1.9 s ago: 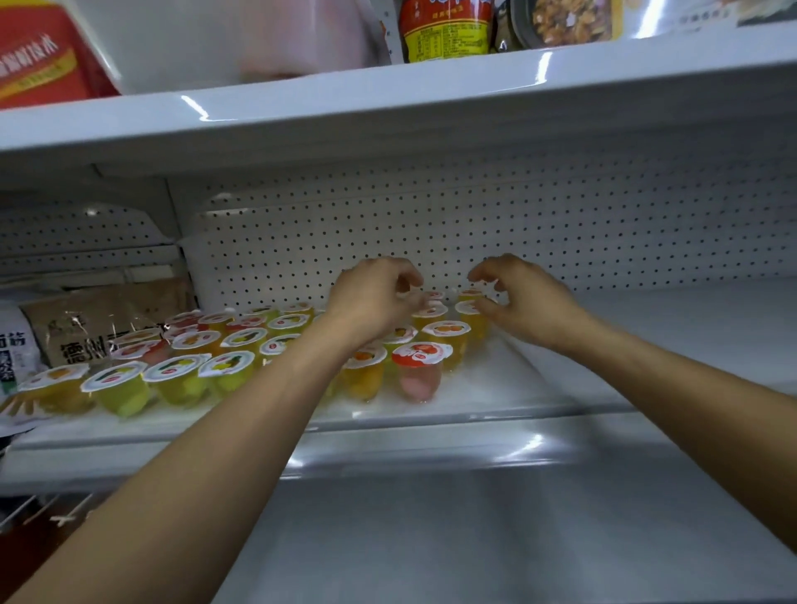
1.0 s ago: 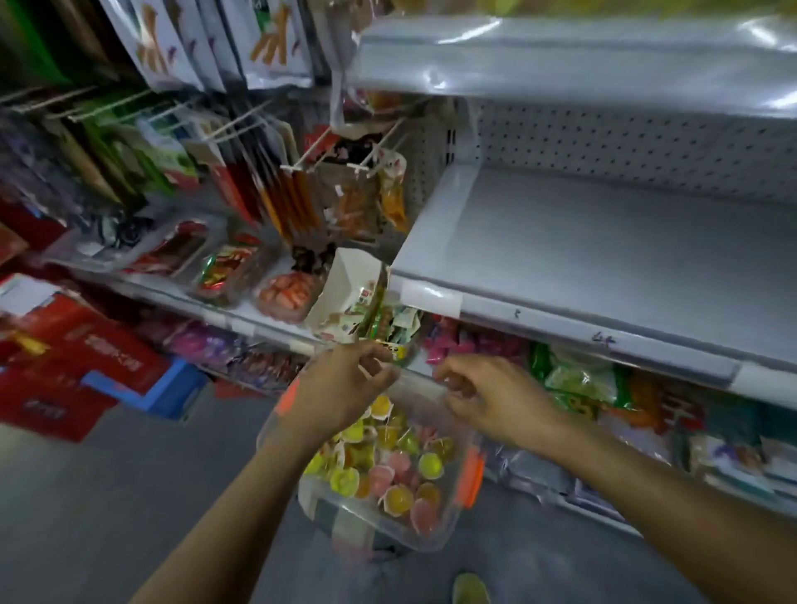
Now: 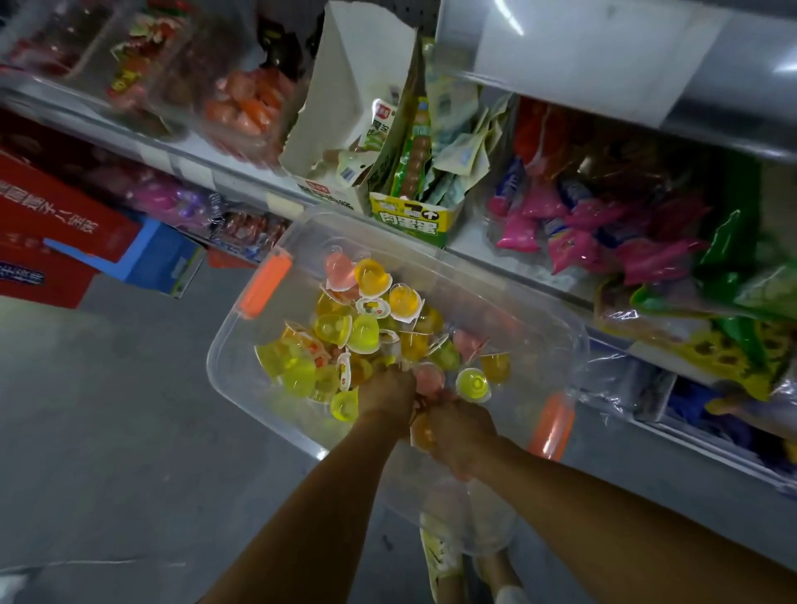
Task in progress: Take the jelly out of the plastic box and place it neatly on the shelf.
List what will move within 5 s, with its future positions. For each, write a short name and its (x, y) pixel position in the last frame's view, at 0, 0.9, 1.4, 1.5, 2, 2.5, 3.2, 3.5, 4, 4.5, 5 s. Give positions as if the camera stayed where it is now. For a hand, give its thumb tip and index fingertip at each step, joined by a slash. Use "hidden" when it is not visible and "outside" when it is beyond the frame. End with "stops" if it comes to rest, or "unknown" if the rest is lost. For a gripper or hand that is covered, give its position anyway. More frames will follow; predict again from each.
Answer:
orange jelly cup: (423, 431) outside hidden hidden hidden hidden hidden hidden hidden hidden hidden
left hand: (407, 391)/(403, 383) (574, 219)/(600, 278) unknown
right hand: (433, 421)/(434, 409) outside unknown

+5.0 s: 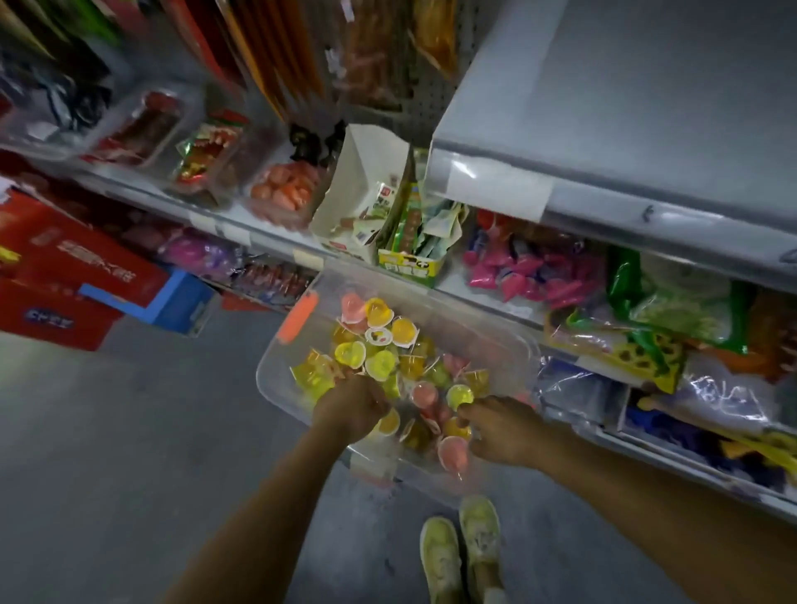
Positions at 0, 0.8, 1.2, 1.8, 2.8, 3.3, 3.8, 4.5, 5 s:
yellow-green jelly cup: hidden hidden (393, 382) (611, 227) hidden hidden hidden hidden hidden
left hand: (386, 404)/(383, 405) (382, 401)/(382, 392) (407, 390)/(377, 395) (673, 237)/(630, 155) unknown
right hand: (469, 440)/(459, 422) (428, 445)/(432, 420) (422, 408)/(440, 364) outside unknown

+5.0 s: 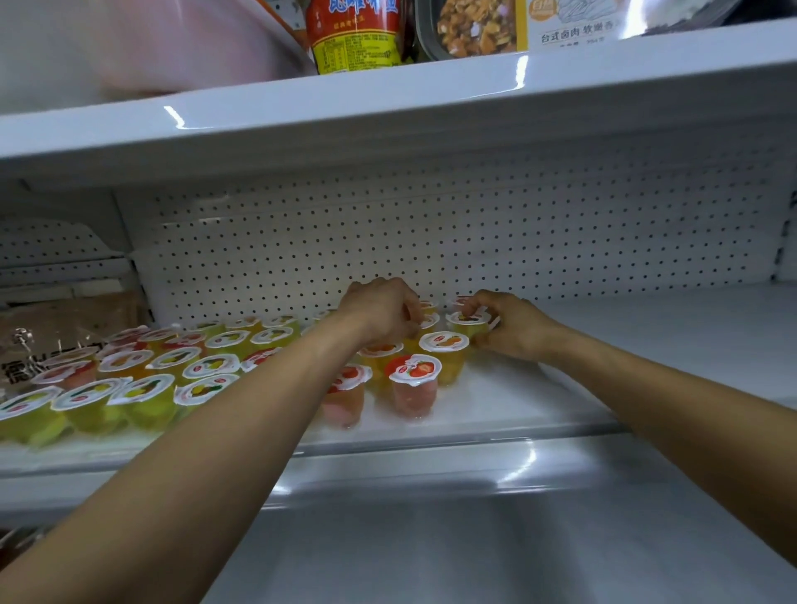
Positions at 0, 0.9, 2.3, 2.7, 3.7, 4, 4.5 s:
yellow-green jelly cup: hidden hidden hidden outside outside outside (308, 470)
pink jelly cup: hidden hidden hidden outside outside outside (436, 418)
left hand: (419, 327)/(420, 319) outside/(40, 574) outside outside outside outside (360, 428)/(345, 415)
right hand: (469, 340)/(460, 313) (67, 598)/(63, 562) outside outside outside outside/(166, 593) (423, 439)/(434, 389)

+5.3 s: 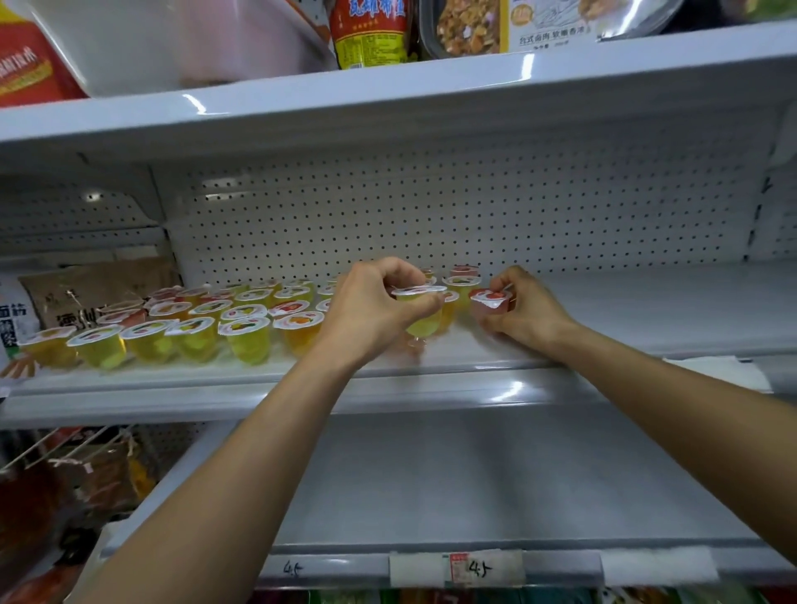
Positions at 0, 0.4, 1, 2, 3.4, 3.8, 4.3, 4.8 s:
yellow-green jelly cup: (420, 310) (444, 300) (459, 327) stops
yellow-green jelly cup: hidden hidden hidden hidden hidden outside outside (94, 543)
orange jelly cup: hidden hidden hidden hidden outside outside outside (182, 523)
left hand: (444, 295)/(428, 284) (474, 287)/(442, 283) (418, 317)/(417, 293) (128, 572)/(140, 544) outside outside outside (137, 555)/(134, 506)
right hand: (474, 318)/(487, 293) (440, 317)/(438, 276) (450, 338)/(455, 310) (166, 561)/(172, 536) outside outside outside (158, 544)/(192, 490)

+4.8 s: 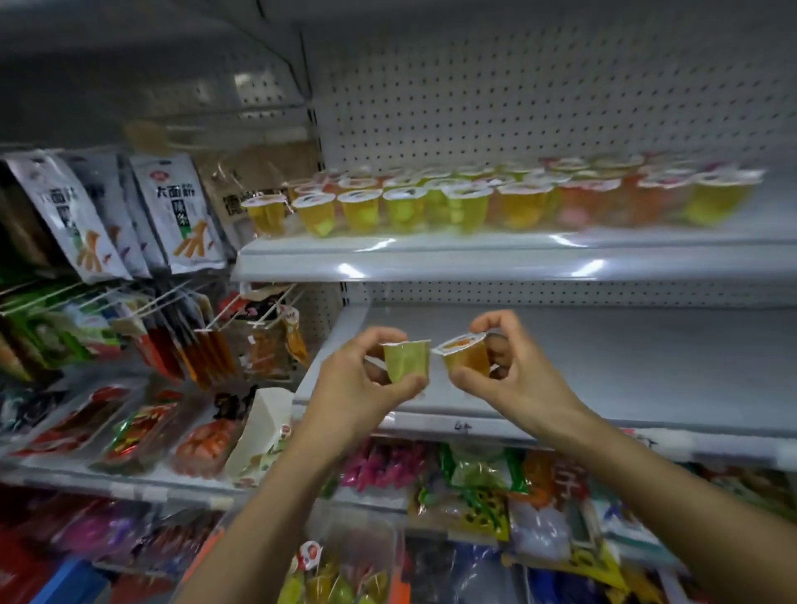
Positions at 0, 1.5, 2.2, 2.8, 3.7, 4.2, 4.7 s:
yellow-green jelly cup: (406, 361) (676, 109) (758, 94) (747, 160) (775, 161) stops
orange jelly cup: (464, 356) (714, 156) (745, 142) (745, 142) (745, 142) hidden hidden
left hand: (423, 379)/(410, 341) (692, 124)/(679, 91) (751, 107)/(726, 59) (682, 158)/(684, 154) (744, 244)/(723, 208) (412, 421)/(396, 407) (284, 601)/outside
right hand: (449, 370)/(468, 330) (700, 170)/(706, 145) (753, 89)/(748, 70) (728, 169)/(726, 156) outside (460, 414)/(446, 393) (336, 599)/(339, 584)

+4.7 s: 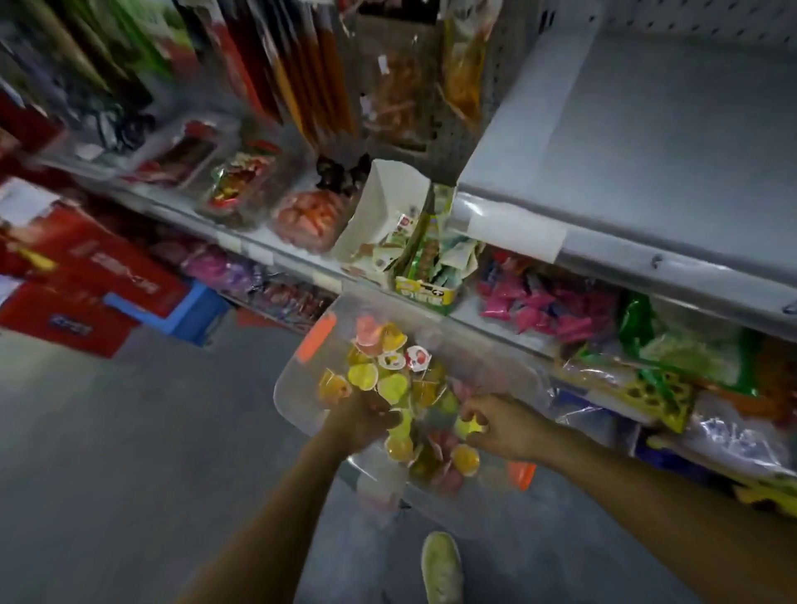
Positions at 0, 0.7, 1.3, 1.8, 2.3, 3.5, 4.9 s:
yellow-green jelly cup: hidden hidden (486, 420) outside hidden hidden hidden
left hand: (403, 421)/(391, 420) (418, 415)/(382, 383) (511, 432)/(491, 415) outside unknown
right hand: (464, 441)/(465, 423) (445, 402)/(438, 378) (536, 424)/(550, 409) unknown

